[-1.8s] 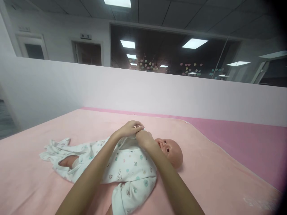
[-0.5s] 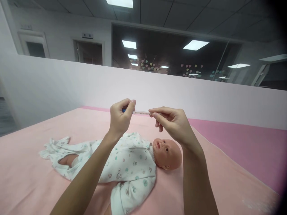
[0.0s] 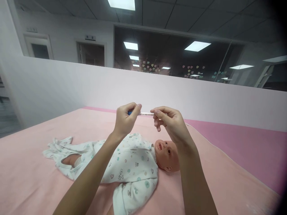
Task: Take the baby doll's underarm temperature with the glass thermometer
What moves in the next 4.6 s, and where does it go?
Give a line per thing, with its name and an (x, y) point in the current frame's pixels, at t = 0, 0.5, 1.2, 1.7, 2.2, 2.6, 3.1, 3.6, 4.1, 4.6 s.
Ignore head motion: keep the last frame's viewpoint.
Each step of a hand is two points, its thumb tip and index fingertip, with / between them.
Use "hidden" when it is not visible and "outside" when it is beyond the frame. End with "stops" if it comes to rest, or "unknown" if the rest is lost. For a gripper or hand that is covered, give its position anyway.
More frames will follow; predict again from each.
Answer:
glass thermometer with blue cap: (143, 113) (145, 116) (188, 130) (187, 157) (186, 182) stops
white patterned baby onesie: (117, 164) (117, 164) (117, 164) (112, 163) (110, 162) (109, 161) (110, 163) (114, 160) stops
left hand: (141, 106)/(136, 117) (145, 109)/(140, 120) (154, 130)/(158, 133) (150, 150)/(150, 151) (148, 150)/(150, 150) (144, 148)/(148, 149) (145, 147)/(146, 148) (146, 145)/(148, 146) (146, 146)/(147, 147) (145, 148)/(147, 148)
right hand: (156, 111)/(151, 113) (153, 108)/(146, 113) (184, 128)/(185, 131) unknown

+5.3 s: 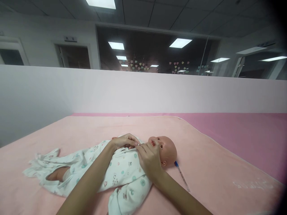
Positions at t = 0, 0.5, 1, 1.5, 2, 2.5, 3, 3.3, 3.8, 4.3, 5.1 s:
left hand: (138, 146)/(140, 146) (138, 145)/(141, 147) (138, 148)/(141, 147) (137, 149)/(141, 148) (136, 154)/(142, 149) (137, 150)/(141, 151) (136, 149)/(139, 150) (136, 150)/(138, 151) (137, 147)/(140, 147) (129, 150)/(134, 149) (126, 151)/(130, 151)
right hand: (142, 150)/(138, 151) (143, 152)/(138, 151) (141, 152)/(136, 153) (139, 151)/(135, 152) (142, 150)/(136, 148) (142, 149)/(139, 151) (140, 149)/(138, 151) (140, 150)/(136, 149) (140, 149)/(137, 148) (134, 155)/(132, 152) (132, 154)/(132, 157)

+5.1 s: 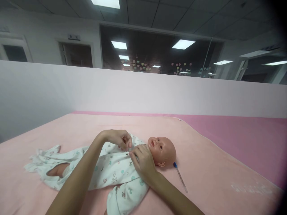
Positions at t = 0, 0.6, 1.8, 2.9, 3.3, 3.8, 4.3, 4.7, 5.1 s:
left hand: (126, 150)/(130, 150) (127, 152)/(131, 149) (129, 151)/(135, 146) (126, 159)/(131, 148) (125, 156)/(131, 149) (126, 151)/(132, 146) (122, 158)/(124, 153) (117, 157)/(110, 161) (108, 162)/(109, 163)
right hand: (131, 154)/(132, 157) (129, 157)/(130, 158) (132, 153)/(130, 154) (134, 153)/(131, 153) (134, 152)/(131, 154) (137, 153)/(131, 153) (134, 156)/(129, 156) (119, 157)/(119, 157) (111, 162)/(109, 161)

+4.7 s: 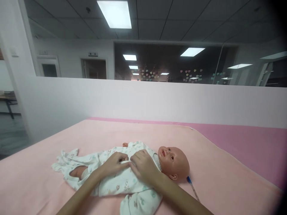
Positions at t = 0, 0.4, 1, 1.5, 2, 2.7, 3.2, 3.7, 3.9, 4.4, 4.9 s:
glass thermometer with blue cap: (195, 192) (195, 192) (195, 192) (195, 192) (195, 192) (195, 192) (195, 192) (195, 192) (195, 192) (195, 192) (200, 182)
left hand: (130, 163)/(123, 166) (121, 167)/(122, 168) (123, 168)/(125, 170) (126, 164)/(125, 166) (125, 162)/(125, 162) (125, 168)/(126, 165) (124, 169)/(125, 165) (124, 168)/(125, 167) (124, 169)/(126, 167) (123, 170)/(124, 167) (125, 152)/(125, 155)
right hand: (131, 163)/(131, 163) (124, 167)/(122, 166) (124, 173)/(124, 173) (128, 168)/(125, 168) (128, 165)/(126, 166) (128, 166)/(125, 166) (128, 167)/(125, 167) (129, 168)/(125, 169) (130, 168)/(125, 169) (129, 166)/(124, 166) (176, 164)/(173, 164)

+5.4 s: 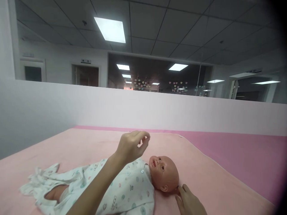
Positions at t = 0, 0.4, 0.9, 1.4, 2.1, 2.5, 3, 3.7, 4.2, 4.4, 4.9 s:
glass thermometer with blue cap: (192, 185) (195, 178) (136, 131) (140, 132) (146, 132) (144, 132) (148, 137) (139, 140) (147, 139) (156, 139) (151, 137)
left hand: (145, 140)/(148, 141) (143, 134)/(145, 135) (135, 125)/(138, 122) (137, 124)/(138, 127) (142, 130)/(142, 132) (139, 128)/(140, 129) (124, 117)/(130, 122) (122, 118)/(127, 123) (120, 118)/(126, 120) (121, 119)/(126, 119) (126, 122)/(130, 124)
right hand: (181, 195)/(177, 194) (197, 178)/(189, 171) (140, 127)/(134, 115) (145, 131)/(142, 129) (158, 120)/(156, 128) (154, 121)/(160, 133) (154, 124)/(160, 139) (149, 127)/(156, 140) (154, 125)/(160, 138) (154, 125)/(162, 137) (158, 126)/(167, 139)

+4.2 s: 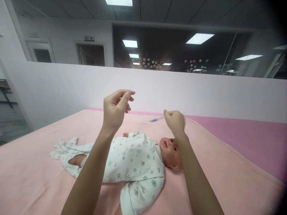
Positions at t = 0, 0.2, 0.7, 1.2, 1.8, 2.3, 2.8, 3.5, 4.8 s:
glass thermometer with blue cap: (162, 118) (178, 117) (170, 115) (218, 145) (201, 185) (197, 182) (205, 191) stops
left hand: (129, 92)/(136, 95) (130, 93)/(135, 95) (136, 97)/(140, 100) (150, 115)/(151, 119) (157, 147)/(156, 147) (157, 153)/(154, 151) (148, 150)/(149, 149) (145, 144)/(152, 145) (148, 147)/(152, 150)
right hand: (169, 104)/(176, 119) (171, 103)/(180, 117) (175, 104)/(185, 119) (204, 119)/(216, 131) (190, 164)/(194, 170) (194, 164)/(194, 167) (154, 140)/(151, 136) (153, 148)/(148, 142) (150, 153)/(145, 155)

